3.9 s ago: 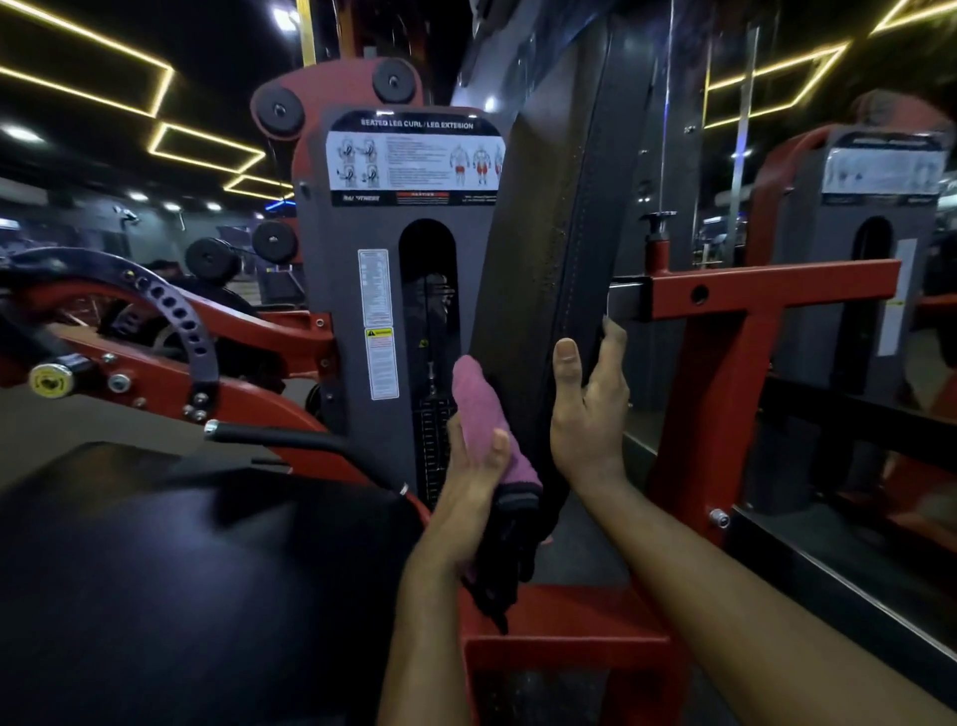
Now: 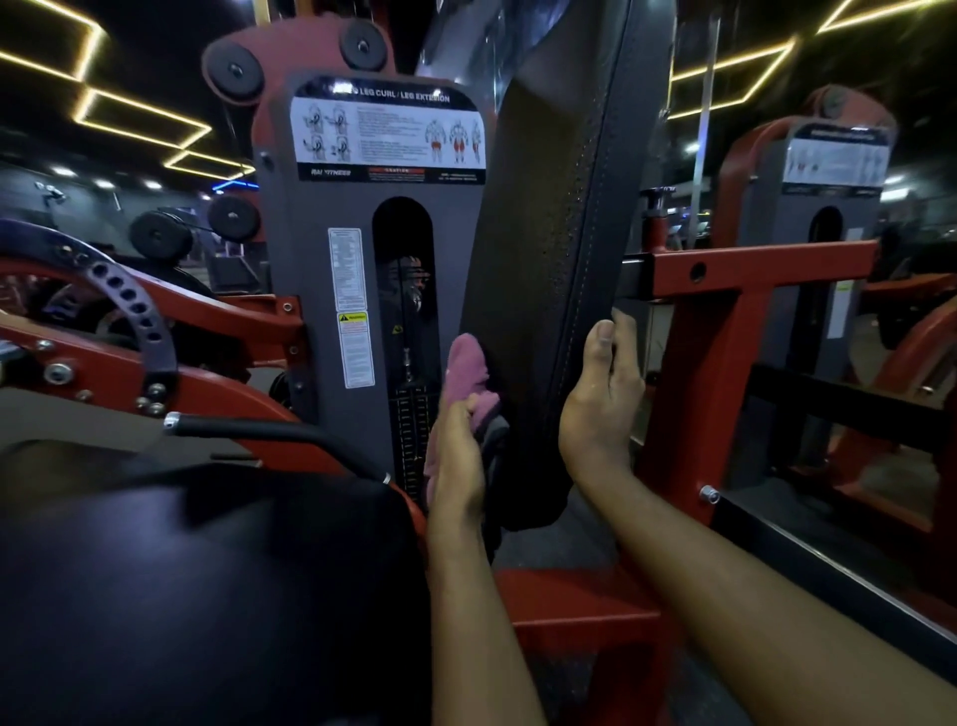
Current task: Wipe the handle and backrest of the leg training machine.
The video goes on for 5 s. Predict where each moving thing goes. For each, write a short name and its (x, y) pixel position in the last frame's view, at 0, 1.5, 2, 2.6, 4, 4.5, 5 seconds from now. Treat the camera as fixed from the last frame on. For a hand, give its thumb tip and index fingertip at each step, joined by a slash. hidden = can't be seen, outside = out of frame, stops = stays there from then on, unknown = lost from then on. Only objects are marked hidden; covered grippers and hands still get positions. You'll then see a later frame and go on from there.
pink cleaning cloth with black trim: (464, 407) (500, 322) (470, 330) (467, 337) (512, 237) (522, 199) (502, 231)
left hand: (484, 396)/(495, 390) (532, 307)/(505, 279) (491, 313)/(496, 319) (478, 326)/(483, 333) (551, 244)/(529, 159) (568, 203)/(538, 118) (524, 227)/(498, 176)
right hand: (606, 324)/(585, 322) (629, 285)/(602, 287) (624, 291)/(584, 330) (622, 287)/(585, 334) (628, 203)/(600, 240) (658, 130)/(605, 174) (654, 156)/(607, 208)

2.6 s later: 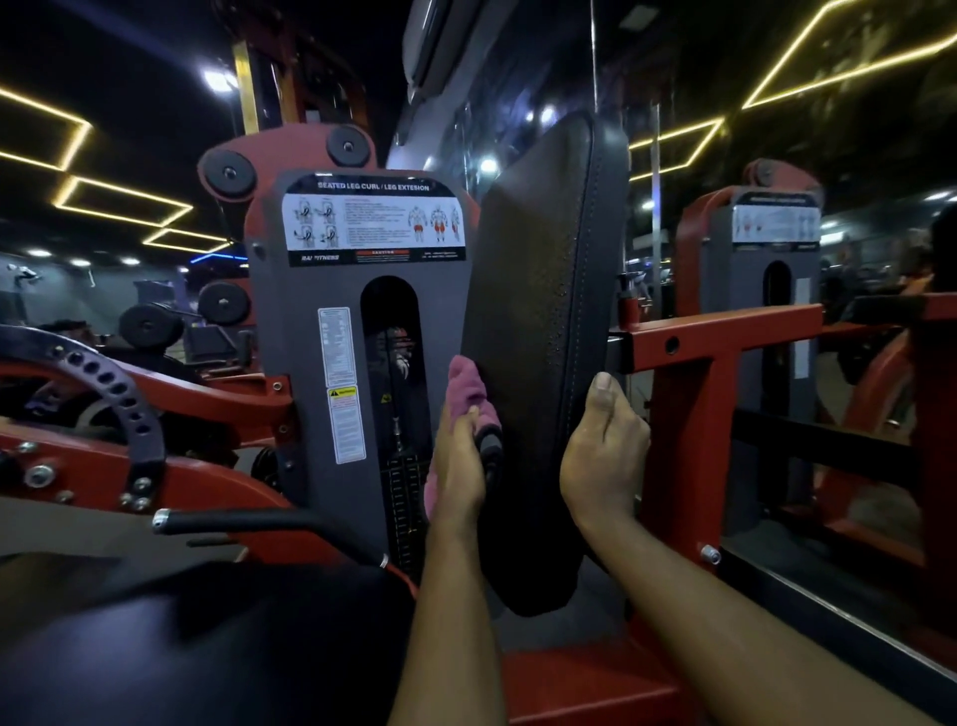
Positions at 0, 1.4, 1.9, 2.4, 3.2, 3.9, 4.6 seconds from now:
pink cleaning cloth with black trim: (465, 416) (507, 336) (515, 304) (496, 325) (472, 376) (468, 458) (490, 305)
left hand: (476, 408)/(479, 410) (543, 341)/(518, 268) (556, 308)/(523, 237) (516, 323)/(488, 276) (469, 343)/(463, 328) (464, 430)/(464, 400) (520, 295)/(505, 242)
right hand: (610, 375)/(581, 418) (608, 304)/(584, 327) (627, 244)/(584, 274) (625, 262)/(589, 305) stops

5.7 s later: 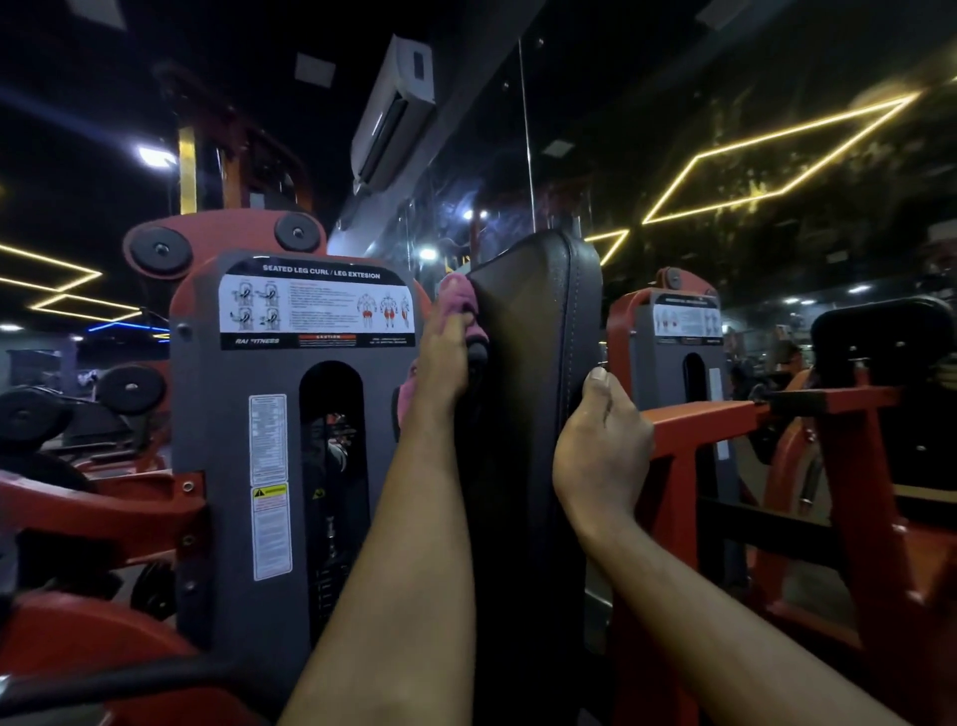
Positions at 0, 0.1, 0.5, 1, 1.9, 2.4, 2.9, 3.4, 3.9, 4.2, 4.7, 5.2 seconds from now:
pink cleaning cloth with black trim: (453, 332) (455, 341) (449, 321) (450, 333) (503, 284) (520, 311) (456, 310) (473, 302) (510, 304) (540, 343) (542, 414) (541, 499)
left hand: (464, 314)/(462, 300) (470, 323)/(474, 314) (461, 303)/(475, 313) (464, 310)/(471, 310) (526, 269)/(531, 243) (557, 319)/(574, 253) (465, 281)/(486, 281) (490, 286)/(502, 275) (550, 304)/(537, 236) (624, 360)/(619, 287) (608, 434)/(611, 353) (601, 516)/(607, 427)
right hand: (603, 368)/(570, 412) (604, 369)/(571, 413) (603, 369)/(573, 418) (611, 312)/(575, 356) (611, 323)/(581, 366) (611, 328)/(580, 366) (610, 326)/(580, 369) (609, 325)/(581, 373) (602, 344)/(575, 378) (621, 393)/(597, 405) (627, 425)/(603, 424) (604, 437)/(597, 432)

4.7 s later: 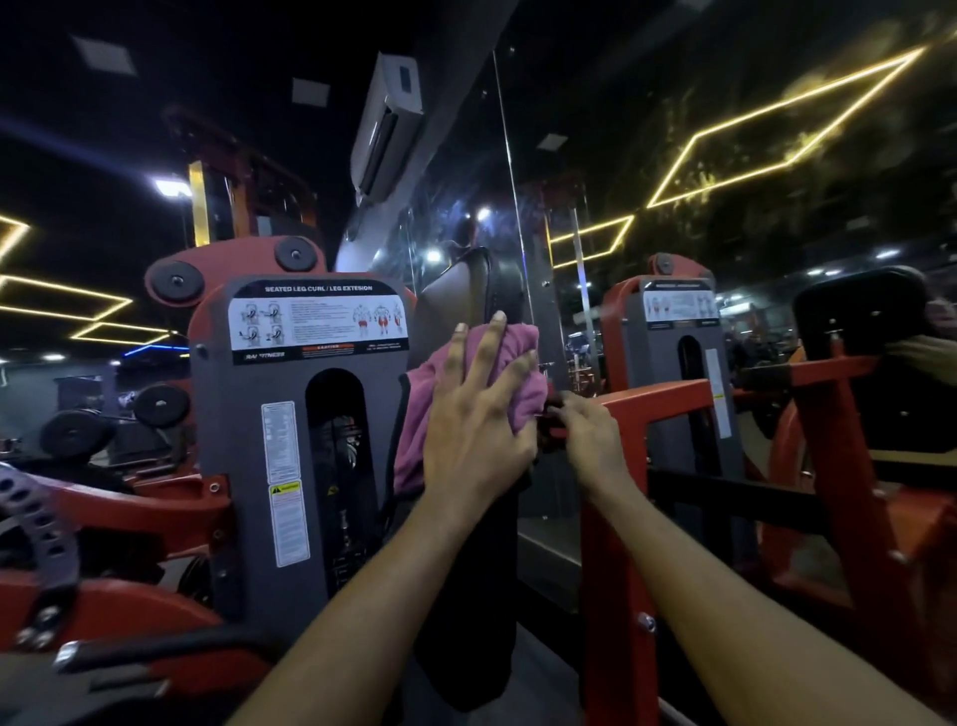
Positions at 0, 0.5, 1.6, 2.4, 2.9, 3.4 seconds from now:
pink cleaning cloth with black trim: (471, 401) (473, 470) (476, 468) (481, 361) (469, 576) (479, 550)
left hand: (524, 414)/(526, 348) (526, 481)/(524, 408) (531, 479)/(527, 419) (523, 370)/(529, 308) (527, 598)/(520, 509) (525, 555)/(516, 477)
right hand: (553, 406)/(530, 406) (549, 419)/(547, 415) (549, 415)/(546, 416) (549, 417)/(546, 411) (542, 339)/(540, 336) (470, 351)/(516, 335)

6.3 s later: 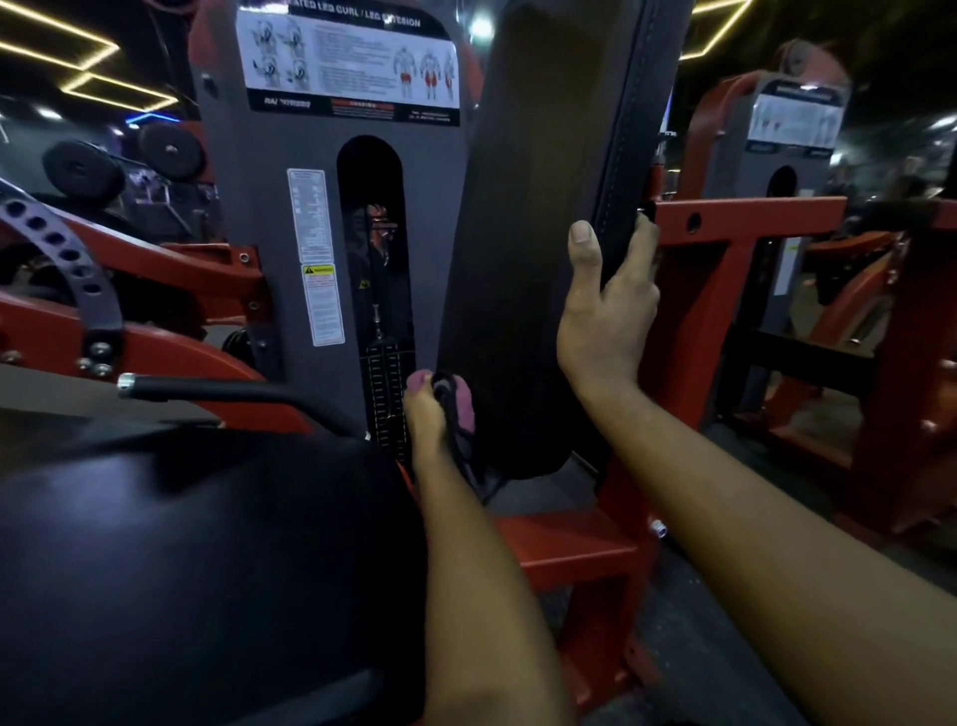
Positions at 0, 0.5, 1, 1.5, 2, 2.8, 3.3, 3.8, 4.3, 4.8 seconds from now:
pink cleaning cloth with black trim: hidden hidden (434, 374) (435, 323) (430, 348) (442, 287) (451, 236) (469, 147) (489, 24) (466, 129)

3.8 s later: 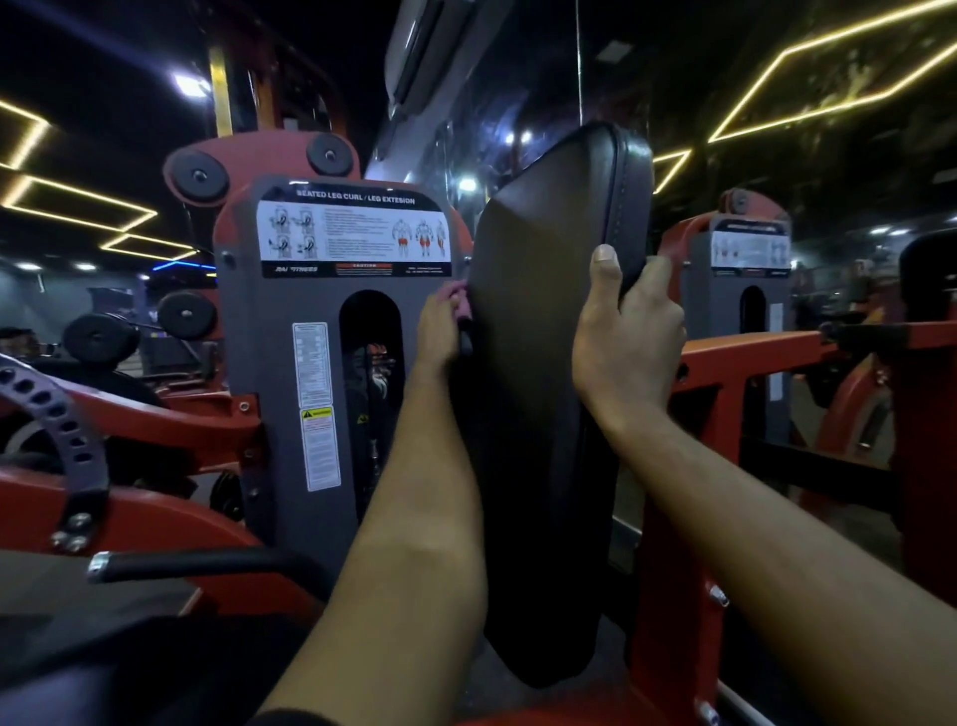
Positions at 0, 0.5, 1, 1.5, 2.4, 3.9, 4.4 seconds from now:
pink cleaning cloth with black trim: (461, 310) (473, 215) (458, 295) (490, 165) (519, 163) (549, 125) (597, 177)
left hand: (455, 302)/(472, 297) (468, 208)/(472, 218) (454, 281)/(469, 283) (535, 144)/(554, 145) (523, 168)/(533, 166) (561, 116)/(586, 117) (637, 230)/(644, 202)
right hand: (611, 242)/(619, 269) (608, 243)/(619, 270) (626, 208)/(622, 243) (648, 210)/(619, 242) (644, 213)/(613, 246) (650, 225)/(616, 257) (637, 332)/(607, 304)

